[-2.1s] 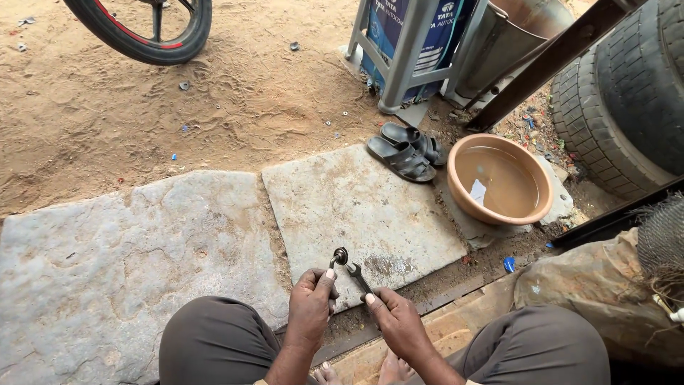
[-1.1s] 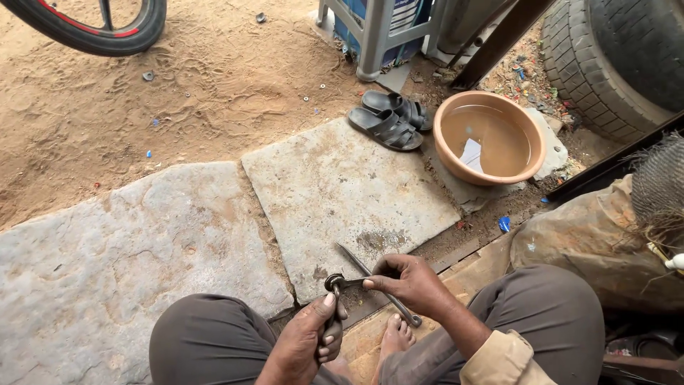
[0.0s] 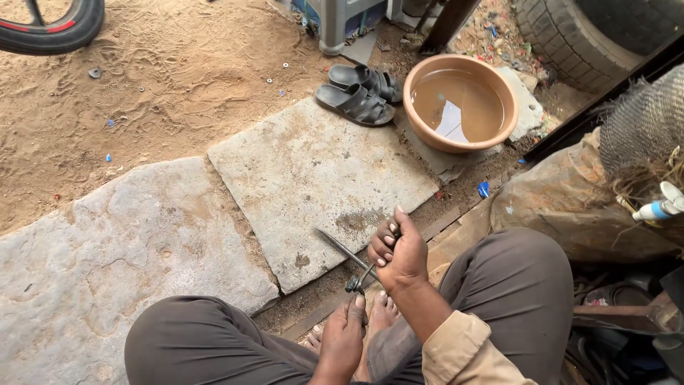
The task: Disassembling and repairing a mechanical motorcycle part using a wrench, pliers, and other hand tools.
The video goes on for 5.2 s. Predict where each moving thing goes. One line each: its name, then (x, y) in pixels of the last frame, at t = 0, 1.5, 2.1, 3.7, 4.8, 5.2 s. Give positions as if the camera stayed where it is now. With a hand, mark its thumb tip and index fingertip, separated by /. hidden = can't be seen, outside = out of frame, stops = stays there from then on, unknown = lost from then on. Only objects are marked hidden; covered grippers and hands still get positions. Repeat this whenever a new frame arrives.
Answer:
bent metal valve stem with round black base: (358, 291) (338, 264) hidden (339, 269) (356, 273) (341, 269)
dark open-ended wrench: (375, 263) (364, 240) hidden (346, 256) (352, 247) (353, 256)
left hand: (360, 299)/(364, 322) (333, 272)/(353, 293) (359, 285)/(363, 307) (340, 279)/(349, 297) (346, 286)/(351, 304) (343, 282)/(351, 299)
right hand: (401, 209)/(396, 229) (392, 199)/(388, 208) (324, 262)/(321, 249) (342, 240)/(341, 232) (343, 226)/(343, 220) (339, 240)/(335, 244)

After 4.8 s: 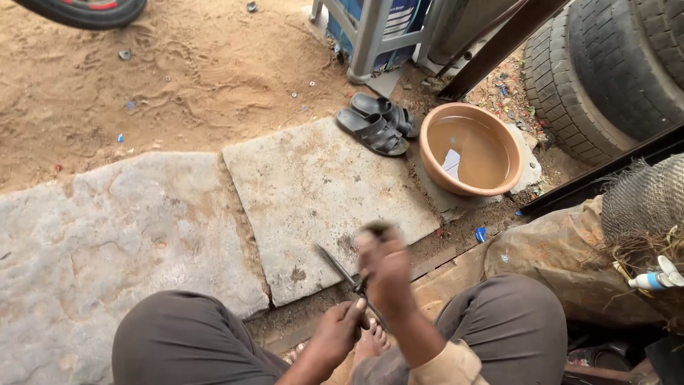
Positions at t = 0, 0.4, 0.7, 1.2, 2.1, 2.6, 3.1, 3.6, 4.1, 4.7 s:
bent metal valve stem with round black base: (362, 294) (346, 288) (344, 281) (340, 278) (321, 236) (357, 254) (362, 245) (378, 246) (355, 248) (330, 242)
dark open-ended wrench: (369, 267) (366, 277) (364, 283) (372, 317) (368, 310) (373, 293) (375, 295) (388, 284) (384, 297) (404, 285)
left hand: (351, 306)/(354, 325) (347, 301)/(352, 320) (343, 294)/(356, 310) (340, 292)/(344, 308) (320, 251)/(326, 251) (349, 266)/(346, 264) (353, 263)/(347, 251) (357, 267)/(356, 268) (358, 275)/(355, 276) (337, 257)/(344, 258)
right hand: (363, 246)/(363, 239) (361, 258)/(356, 262) (365, 263)/(355, 273) (350, 273)/(345, 275) (350, 260)/(343, 267) (365, 246)/(364, 245) (359, 250)/(359, 248) (381, 240)/(381, 242) (357, 256)/(355, 256) (352, 267)/(352, 265)

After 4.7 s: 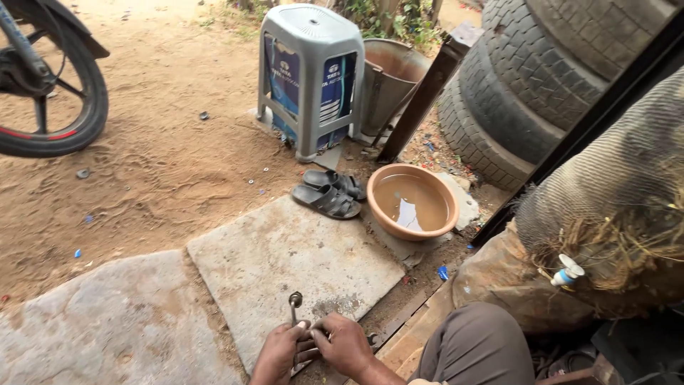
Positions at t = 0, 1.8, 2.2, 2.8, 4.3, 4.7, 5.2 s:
bent metal valve stem with round black base: (294, 311) (275, 293) (283, 304) (256, 310) (304, 331) (300, 347) (291, 331)
left hand: (303, 325)/(310, 326) (279, 334)/(286, 333) (283, 318)/(282, 315) (260, 317)/(265, 314) (228, 317)/(227, 316) stops
right hand: (316, 332)/(317, 330) outside outside (277, 345)/(276, 351) (314, 351)/(315, 344) (311, 356)/(315, 351) (306, 353)/(311, 361)

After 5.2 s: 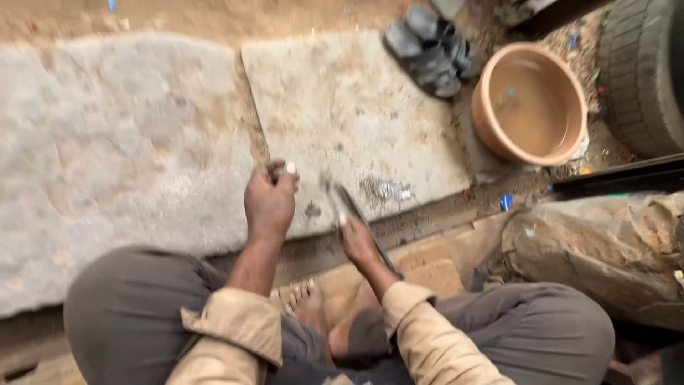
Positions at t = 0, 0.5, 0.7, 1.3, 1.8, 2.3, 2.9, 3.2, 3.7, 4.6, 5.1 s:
bent metal valve stem with round black base: (332, 196) (340, 211) (326, 209) (341, 220) (318, 173) (325, 184) (331, 187) (331, 186) (325, 182) (341, 200) (339, 197)
left hand: (291, 169)/(284, 165) (292, 171)/(282, 165) (294, 171)/(284, 165) (294, 170)/(283, 164) (321, 187)/(328, 194) (335, 198)/(339, 207) (341, 202)/(339, 207) (342, 201)/(339, 206) (335, 198)/(338, 205) (349, 224)/(351, 230) (349, 220)/(346, 221)
right hand: (342, 224)/(342, 230) (341, 227)/(341, 233) (341, 229)/(343, 241) (349, 230)/(349, 242) (352, 213)/(350, 235) (356, 222)/(351, 251) (353, 226)/(347, 252) (352, 225)/(347, 249) (353, 222)/(346, 244) (350, 250)/(341, 252) (346, 246)/(343, 245)

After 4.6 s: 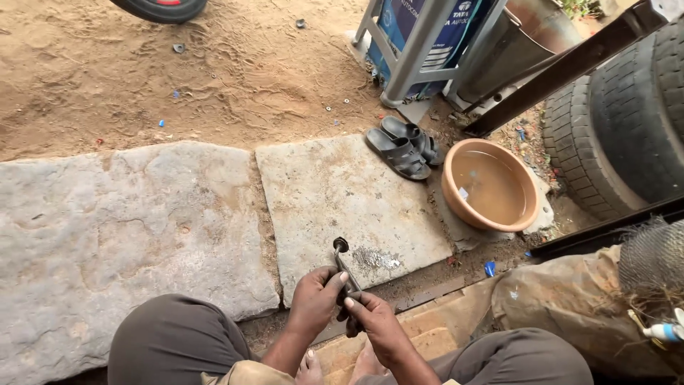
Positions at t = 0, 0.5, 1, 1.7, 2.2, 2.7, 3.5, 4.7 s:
bent metal valve stem with round black base: (338, 258) (336, 257) (334, 249) (354, 231) (382, 178) (356, 194) (340, 187) (334, 182)
left hand: (345, 276)/(348, 282) (345, 274)/(344, 277) (343, 265)/(344, 269) (363, 256)/(363, 247) (381, 209)/(380, 203) (358, 214)/(357, 214) (344, 214)/(335, 217) (331, 202)/(321, 203)
right hand: (349, 302)/(342, 305) (346, 299)/(344, 300) (343, 291)/(338, 293) (355, 277)/(351, 265) (371, 232)/(360, 221) (354, 243)/(340, 243) (358, 242)/(354, 229) (348, 324)/(333, 304)

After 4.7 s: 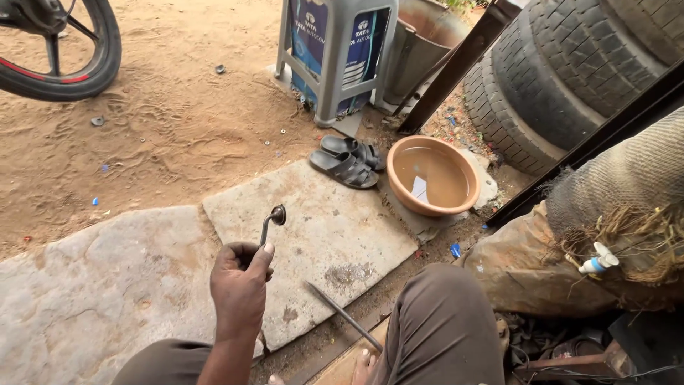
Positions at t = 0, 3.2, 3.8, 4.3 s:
bent metal valve stem with round black base: (266, 228) hidden (244, 238) (263, 238)
left hand: (268, 248)/(259, 251) (259, 251)/(255, 251) (245, 255)/(250, 253) (259, 252)/(269, 254)
right hand: (280, 375)/(271, 356) outside outside (518, 258)/(507, 250)

